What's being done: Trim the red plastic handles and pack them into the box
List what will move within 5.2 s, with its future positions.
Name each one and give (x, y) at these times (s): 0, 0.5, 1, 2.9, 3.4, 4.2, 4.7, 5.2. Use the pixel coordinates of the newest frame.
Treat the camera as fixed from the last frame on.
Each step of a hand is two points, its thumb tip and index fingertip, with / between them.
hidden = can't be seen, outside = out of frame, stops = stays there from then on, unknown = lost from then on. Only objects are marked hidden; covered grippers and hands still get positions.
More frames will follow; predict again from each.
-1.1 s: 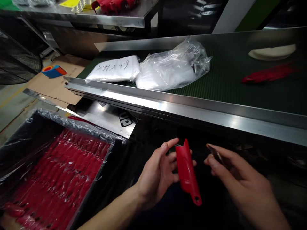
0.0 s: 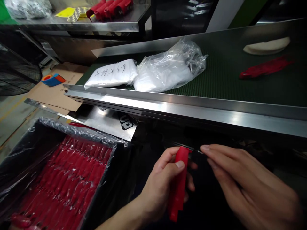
red plastic handle: (178, 183) (183, 191) (183, 195) (164, 168) (177, 173) (184, 197) (186, 205) (183, 207)
cream-handled trimming knife: (201, 152) (224, 163) (225, 166) (202, 198) (220, 194) (231, 177) (233, 179) (233, 183)
left hand: (184, 161)/(188, 154) (186, 165)/(193, 159) (186, 167)/(194, 164) (166, 144)/(168, 145) (190, 156)/(182, 149) (208, 190)/(194, 169) (207, 196)/(199, 180) (198, 191)/(198, 178)
right hand: (217, 169)/(203, 154) (219, 174)/(204, 158) (218, 175)/(205, 161) (199, 199)/(181, 195) (215, 203)/(195, 192) (222, 185)/(209, 171) (224, 188)/(211, 172) (222, 191)/(210, 177)

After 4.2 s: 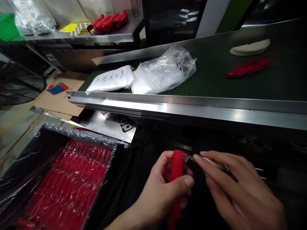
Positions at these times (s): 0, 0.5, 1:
red plastic handle: (176, 185) (177, 192) (175, 194)
cream-handled trimming knife: (216, 165) (218, 167) (218, 171)
left hand: (195, 178)/(185, 162) (195, 182)/(190, 170) (187, 179)/(189, 169)
right hand: (210, 173)/(196, 161) (212, 177)/(199, 162) (210, 180)/(198, 166)

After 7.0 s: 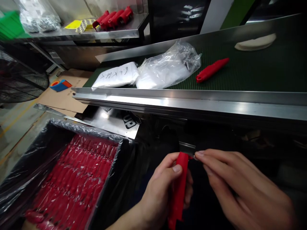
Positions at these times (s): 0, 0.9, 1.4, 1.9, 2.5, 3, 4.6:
red plastic handle: (178, 190) (176, 188) (174, 168) (175, 168) (179, 191) (179, 188) (169, 210)
cream-handled trimming knife: (201, 160) (199, 170) (212, 192) (222, 182) (235, 169) (228, 173) (229, 171)
left hand: (181, 165)/(188, 163) (179, 164)/(188, 160) (175, 146)/(183, 143) (175, 144)/(181, 140) (189, 172)/(194, 165) (206, 189)/(191, 164) (173, 168)/(206, 192)
right hand: (214, 172)/(199, 158) (211, 185)/(195, 172) (205, 196)/(184, 186) unknown

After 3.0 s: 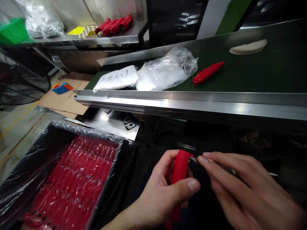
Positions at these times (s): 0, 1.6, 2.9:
red plastic handle: (178, 184) (169, 205) (165, 216)
left hand: (203, 184)/(190, 162) (173, 165)/(204, 188) (181, 181)/(212, 222)
right hand: (217, 176)/(201, 162) (220, 180)/(206, 169) unknown

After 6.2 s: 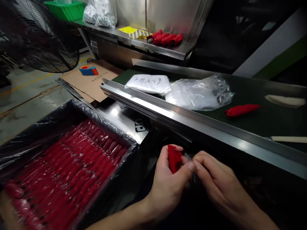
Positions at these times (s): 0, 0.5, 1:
red plastic handle: (175, 160) (179, 171) (194, 183)
small clear plastic bag: (190, 167) (187, 175) (179, 169)
left hand: (198, 162)/(183, 153) (178, 177)/(181, 158) (168, 163)/(167, 164)
right hand: (196, 166)/(196, 176) (188, 177)/(187, 171) (212, 216)/(206, 205)

